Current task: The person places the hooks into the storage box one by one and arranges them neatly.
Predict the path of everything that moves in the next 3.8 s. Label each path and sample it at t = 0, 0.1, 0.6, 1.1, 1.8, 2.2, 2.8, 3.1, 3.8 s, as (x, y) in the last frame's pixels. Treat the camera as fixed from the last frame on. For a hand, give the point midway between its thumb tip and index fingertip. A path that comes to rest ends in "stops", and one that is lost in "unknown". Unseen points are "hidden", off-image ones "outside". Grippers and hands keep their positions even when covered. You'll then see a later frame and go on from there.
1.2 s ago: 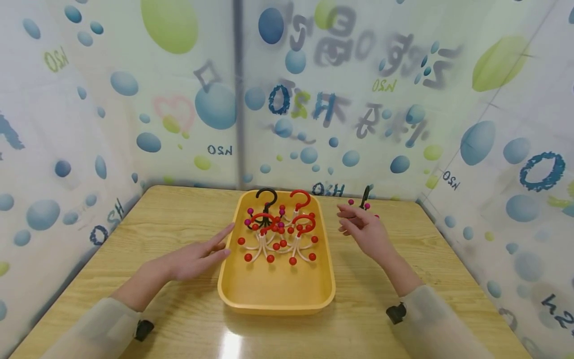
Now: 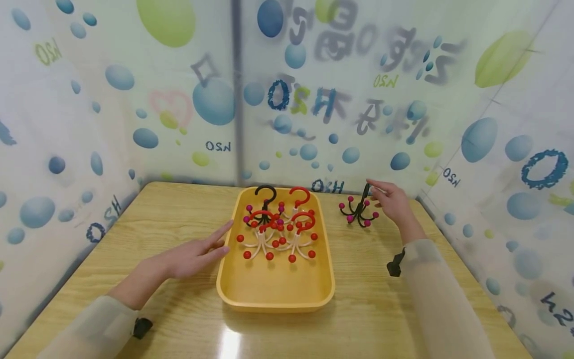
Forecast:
black hook hanger with magenta ball tips: (361, 207) (361, 207) (360, 208) (360, 208) (365, 210) (367, 222) (339, 246) (302, 256) (279, 265)
right hand: (365, 184) (364, 184) (364, 186) (367, 187) (376, 190) (382, 199) (356, 224) (319, 235) (282, 244)

